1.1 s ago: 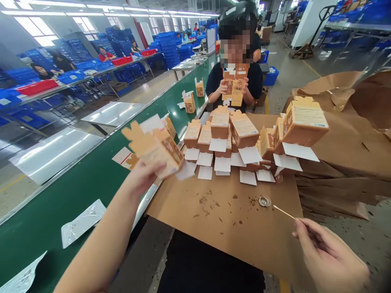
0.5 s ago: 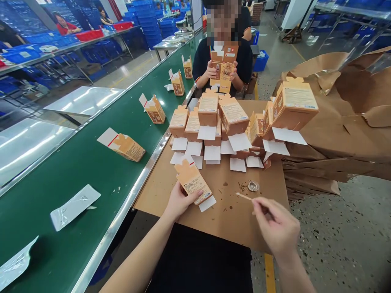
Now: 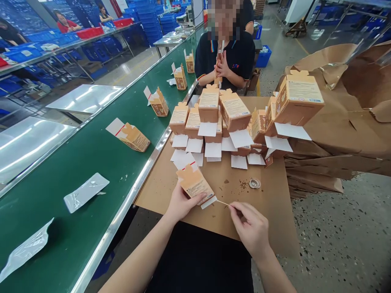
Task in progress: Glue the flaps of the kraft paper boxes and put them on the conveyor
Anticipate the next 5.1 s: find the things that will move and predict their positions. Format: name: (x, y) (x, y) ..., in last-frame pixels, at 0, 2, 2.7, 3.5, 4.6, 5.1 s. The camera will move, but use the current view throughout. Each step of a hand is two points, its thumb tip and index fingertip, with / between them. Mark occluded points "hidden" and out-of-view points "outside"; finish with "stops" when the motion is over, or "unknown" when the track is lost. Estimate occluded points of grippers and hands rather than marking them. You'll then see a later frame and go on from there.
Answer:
cotton swab: (224, 203) (267, 203) (233, 197) (248, 204) hidden (265, 203)
kraft paper box: (195, 183) (166, 95) stops
kraft paper box: hidden (156, 116) (200, 176) (207, 187) (142, 124) (142, 124)
left hand: (206, 194)/(196, 182) (157, 122)/(157, 123) (206, 186)/(193, 172) (209, 202)/(198, 183) (107, 176)/(90, 180) (200, 103)/(193, 102)
right hand: (234, 205)/(227, 211) (280, 210)/(275, 214) (244, 199)/(238, 203) (260, 209)/(254, 214) unknown

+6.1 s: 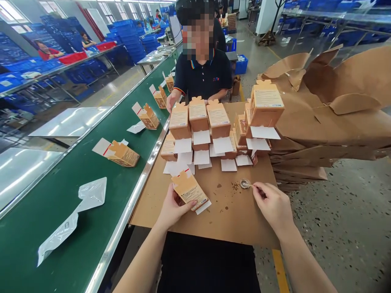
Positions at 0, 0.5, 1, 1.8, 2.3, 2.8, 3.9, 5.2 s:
cotton swab: (249, 186) (211, 208) (231, 206) (243, 203) (246, 204) (249, 204) (211, 213) hidden
kraft paper box: (190, 190) (190, 187) (195, 198) (101, 195) (139, 118) stops
kraft paper box: (180, 120) (180, 120) (180, 120) (180, 120) (180, 120) (178, 119) (189, 190) (114, 159)
left hand: (195, 200)/(184, 184) (196, 198)/(187, 186) (202, 212)/(194, 194) (125, 197)/(102, 194) (92, 208)/(70, 218) (181, 118)/(177, 123) (196, 201)/(189, 188) (105, 205)/(73, 213)
right hand: (257, 184)/(252, 190) (214, 206)/(210, 214) (241, 209)/(237, 215) (251, 206)/(252, 210) unknown

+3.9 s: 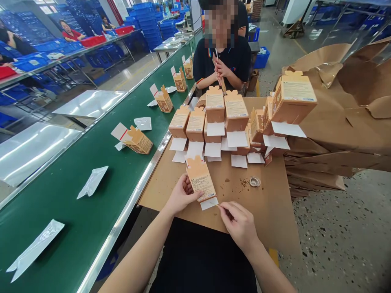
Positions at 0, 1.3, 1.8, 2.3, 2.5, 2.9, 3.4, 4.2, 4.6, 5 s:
cotton swab: (218, 205) hidden hidden (256, 194) (262, 185) (261, 183) (217, 201) (246, 209) (245, 206) (255, 201)
kraft paper box: (200, 179) (134, 136) stops
kraft paper box: hidden hidden hidden (179, 107) (166, 108) (189, 174) (198, 177) (169, 181) (104, 180) (120, 154)
left hand: (204, 191)/(196, 179) (117, 183)/(89, 187) unknown

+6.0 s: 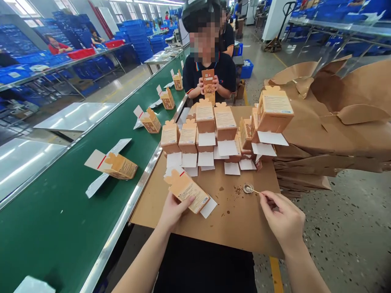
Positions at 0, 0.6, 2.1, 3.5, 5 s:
cotton swab: (254, 191) (223, 207) (251, 204) (211, 214) (233, 208)
kraft paper box: (188, 191) (192, 193) (115, 149) stops
kraft paper box: hidden hidden (180, 126) (189, 191) (91, 191)
left hand: (193, 195)/(186, 188) (199, 200)/(186, 188) (146, 139)/(146, 140) (193, 202)/(186, 187) (122, 193)/(99, 189)
right hand: (260, 193)/(256, 198) (234, 209)/(229, 216) (259, 207)/(259, 211) (213, 212)/(209, 221) (242, 211)/(243, 214)

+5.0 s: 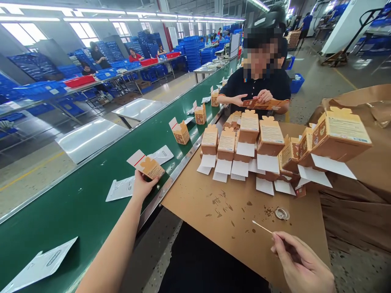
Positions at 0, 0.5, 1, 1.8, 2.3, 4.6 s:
cotton swab: (263, 227) (298, 238) (308, 229) (246, 224) (241, 225) (316, 237)
kraft paper box: (150, 168) (213, 99) stops
kraft paper box: (210, 139) (210, 139) (187, 145) (216, 191) (217, 197) (197, 120)
left hand: (161, 176)/(147, 168) (184, 143)/(182, 144) (190, 159)/(189, 154) (219, 203)/(212, 188) (219, 213)/(211, 191) (213, 134)/(211, 133)
right hand: (276, 235)/(275, 239) (313, 246)/(309, 250) (327, 242)/(315, 243) (260, 229)/(253, 234) (252, 231)/(245, 235) (338, 251)/(322, 250)

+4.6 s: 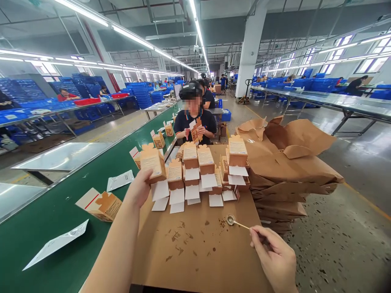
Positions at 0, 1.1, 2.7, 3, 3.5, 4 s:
cotton swab: (243, 225) (191, 250) (222, 237) (231, 233) (238, 234) (236, 224)
kraft paper box: (153, 163) (168, 222) (77, 232) (84, 217) stops
kraft paper box: hidden hidden hidden (157, 157) (157, 157) (153, 170)
left hand: (157, 169)/(158, 167) (178, 239)/(168, 226) (96, 241)/(59, 255) (136, 195)/(132, 197) (145, 176)/(141, 180) (153, 173)/(149, 179)
right hand: (252, 228)/(249, 234) (195, 247)/(191, 260) (231, 241)/(230, 247) (240, 237)/(240, 243) (248, 239)/(248, 243) (246, 228)/(244, 234)

